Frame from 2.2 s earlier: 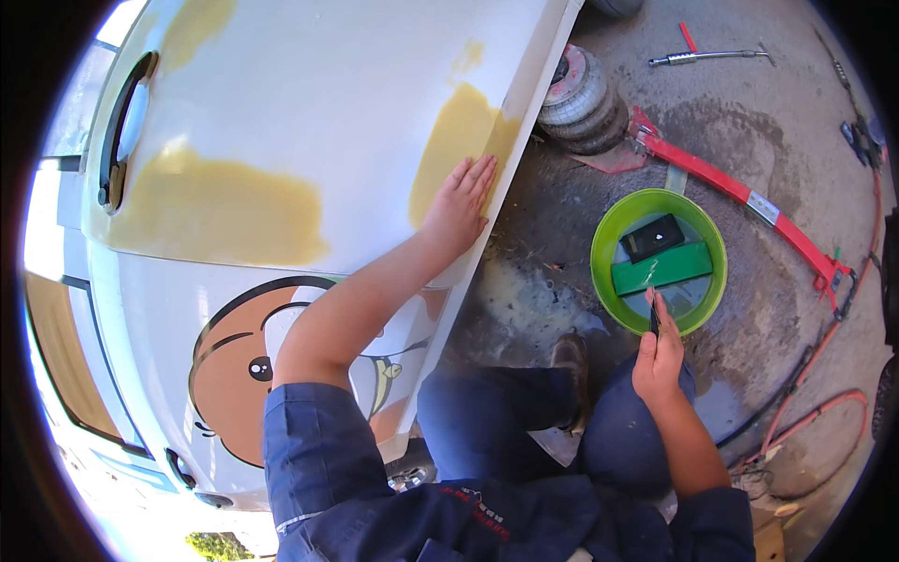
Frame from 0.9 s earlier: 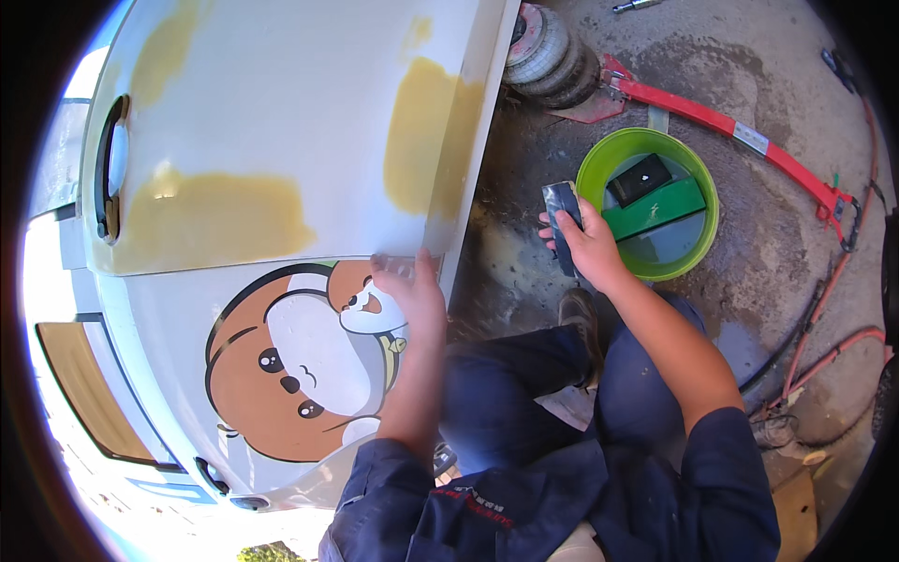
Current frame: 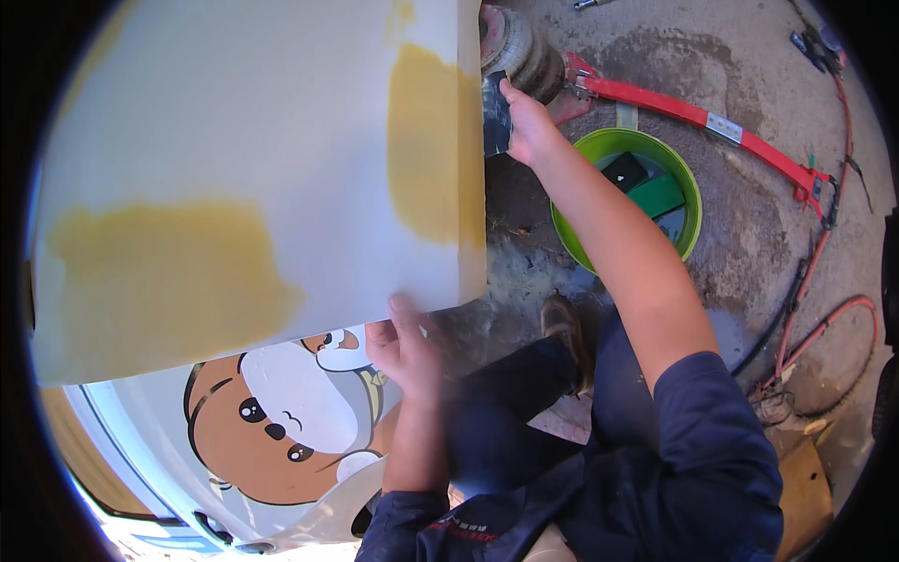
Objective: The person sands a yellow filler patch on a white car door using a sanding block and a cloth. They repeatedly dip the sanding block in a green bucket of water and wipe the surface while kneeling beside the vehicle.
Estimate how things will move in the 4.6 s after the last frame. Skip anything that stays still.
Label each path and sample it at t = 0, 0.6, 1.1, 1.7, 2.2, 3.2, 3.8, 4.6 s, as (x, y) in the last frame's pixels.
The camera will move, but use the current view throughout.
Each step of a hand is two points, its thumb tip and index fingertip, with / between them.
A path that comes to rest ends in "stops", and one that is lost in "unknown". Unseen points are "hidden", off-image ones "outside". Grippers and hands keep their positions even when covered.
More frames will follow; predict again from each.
dark sandpaper-wrapped sanding block: (496, 112) (494, 112) (510, 178) (502, 167) (478, 258) (541, 239) (640, 214) (647, 219)
white car door with yellow filler patches: (246, 140) (243, 155) (266, 202) (289, 222) (272, 202) (237, 156) (263, 149) (287, 150)
left hand: (390, 300)/(405, 295) (401, 303)/(410, 298) (421, 314)/(423, 309) (418, 315)/(421, 309) (391, 304)/(393, 298) (392, 296)/(394, 295) (426, 293)/(422, 300) (594, 239)/(586, 228)
right hand: (501, 85)/(475, 92) (491, 84)/(465, 91) (510, 137)/(482, 143) (503, 133)/(471, 143) (479, 235)/(454, 232) (547, 208)/(520, 207) (644, 196)/(645, 187) (649, 215)/(651, 202)

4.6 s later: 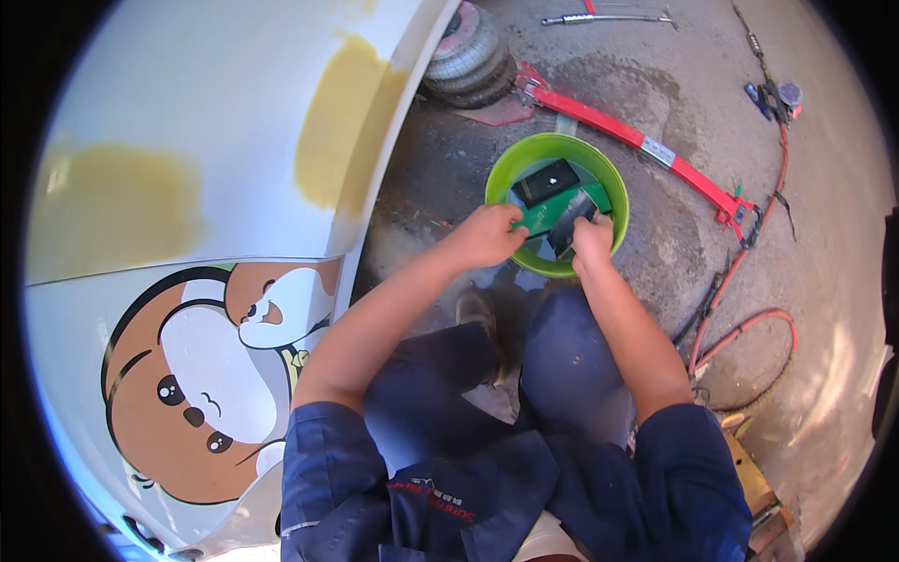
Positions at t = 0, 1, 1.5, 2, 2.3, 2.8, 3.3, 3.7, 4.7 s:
dark sandpaper-wrapped sanding block: (572, 222) (603, 219) (613, 235) (597, 249) (594, 239) (648, 106) (662, 40) (649, 42) (665, 36)
green plastic bucket: (556, 205) (556, 205) (556, 205) (558, 231) (553, 234) (595, 103) (615, 26) (607, 24) (607, 2)
left hand: (524, 233)/(516, 222) (560, 195)/(552, 184) (532, 165)/(524, 145) (502, 231)/(494, 226) (490, 233)/(480, 235) (505, 123)/(496, 136) (548, 47)/(540, 50) (555, 43)/(549, 48) outside
right hand: (575, 218)/(578, 208) (612, 210)/(621, 199) (616, 215)/(627, 213) (592, 237)/(603, 229) (593, 237)/(597, 229) (646, 99)/(647, 104) (651, 29)/(658, 32) (644, 35)/(647, 35) (656, 22)/(645, 30)

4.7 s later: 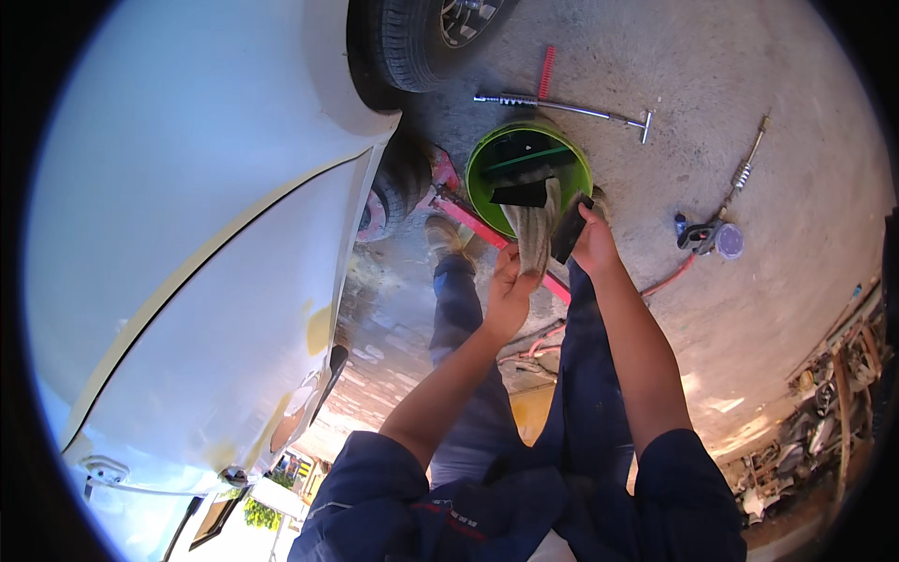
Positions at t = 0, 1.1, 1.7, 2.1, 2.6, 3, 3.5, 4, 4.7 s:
dark sandpaper-wrapped sanding block: (570, 229) (554, 244) (557, 260) (545, 308) (528, 338) (386, 411) (292, 473) (152, 427) (87, 413)
light gray cloth: (531, 235) (520, 228) (547, 217) (521, 255) (508, 287) (309, 382) hidden hidden hidden
left hand: (535, 274)/(543, 262) (511, 185)/(511, 186) (501, 181)/(499, 188) (495, 215)/(528, 204) (473, 256)/(510, 250) (311, 401)/(320, 337) unknown
right hand: (579, 202)/(565, 196) (564, 221)/(559, 215) (564, 234)/(565, 223) (544, 281)/(542, 257) (524, 321)/(536, 287) (358, 401)/(345, 327) (253, 471)/(244, 433) (147, 424)/(122, 406) (103, 413)/(67, 409)

